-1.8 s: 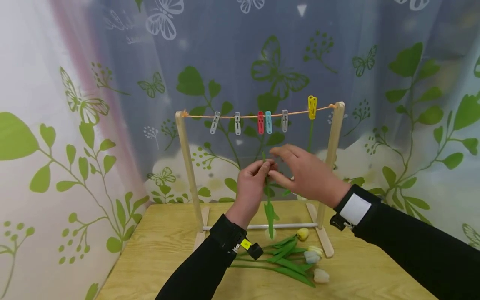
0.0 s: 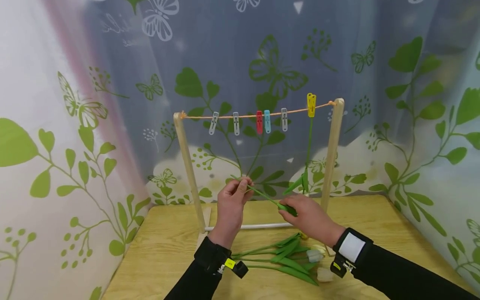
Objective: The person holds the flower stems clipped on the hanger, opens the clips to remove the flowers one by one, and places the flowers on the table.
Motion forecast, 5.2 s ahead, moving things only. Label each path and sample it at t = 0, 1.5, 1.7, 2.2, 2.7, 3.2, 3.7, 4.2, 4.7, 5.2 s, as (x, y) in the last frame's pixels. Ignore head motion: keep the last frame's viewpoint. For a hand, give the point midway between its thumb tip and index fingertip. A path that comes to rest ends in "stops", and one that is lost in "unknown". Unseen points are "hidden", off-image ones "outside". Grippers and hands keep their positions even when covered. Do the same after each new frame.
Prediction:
white tulip with green stem: (279, 205) (282, 225) (282, 230) (280, 241) (279, 254) (278, 260) stops
left hand: (247, 182) (241, 231) (240, 232) (239, 242) (239, 254) (240, 261) (240, 265) (242, 267) stops
right hand: (277, 206) (286, 224) (285, 228) (284, 237) (284, 251) (283, 256) (283, 259) stops

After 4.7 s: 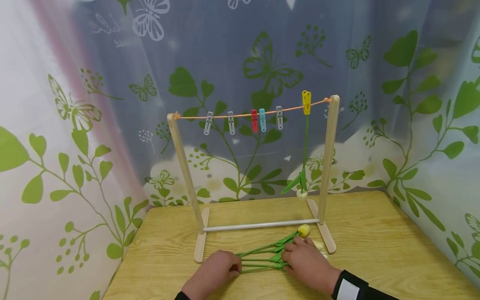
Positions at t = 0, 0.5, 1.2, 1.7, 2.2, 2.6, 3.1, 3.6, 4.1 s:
left hand: (241, 268) (241, 269) (240, 265) (245, 261) (253, 248) (261, 233) (271, 207) (285, 180) (294, 156)
right hand: (282, 262) (282, 262) (281, 256) (288, 235) (292, 214) (296, 195) (301, 164) (309, 130) (309, 106)

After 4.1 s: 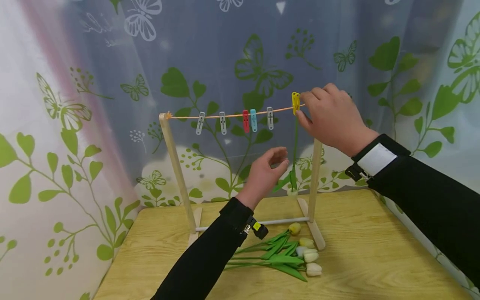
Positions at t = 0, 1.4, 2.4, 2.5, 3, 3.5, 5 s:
cream tulip with green stem: (294, 162) (293, 163) (294, 166) (294, 166) (294, 168) (294, 170) (288, 184)
yellow clothespin: (296, 103) (295, 103) (296, 110) (296, 111) (296, 113) (297, 115) (294, 107)
left hand: (284, 155) (297, 122) (300, 124) (301, 124) (300, 126) (299, 129) (293, 140)
right hand: (298, 107) (284, 99) (289, 107) (289, 108) (290, 110) (289, 110) (285, 104)

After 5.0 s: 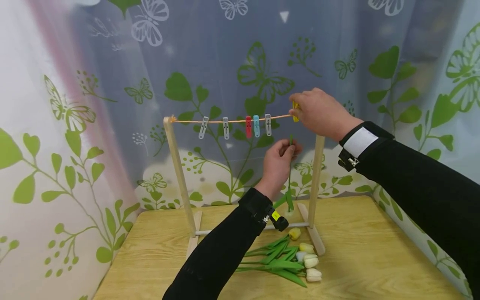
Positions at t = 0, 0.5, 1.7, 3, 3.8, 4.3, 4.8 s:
cream tulip with green stem: (289, 188) (288, 192) (278, 202) (279, 204) (280, 230) (275, 243) (272, 254)
left hand: (294, 145) (292, 150) (278, 160) (247, 174) (234, 233) (232, 253) (230, 262)
right hand: (288, 110) (289, 112) (280, 154) (276, 206) (280, 228) (277, 243) (272, 251)

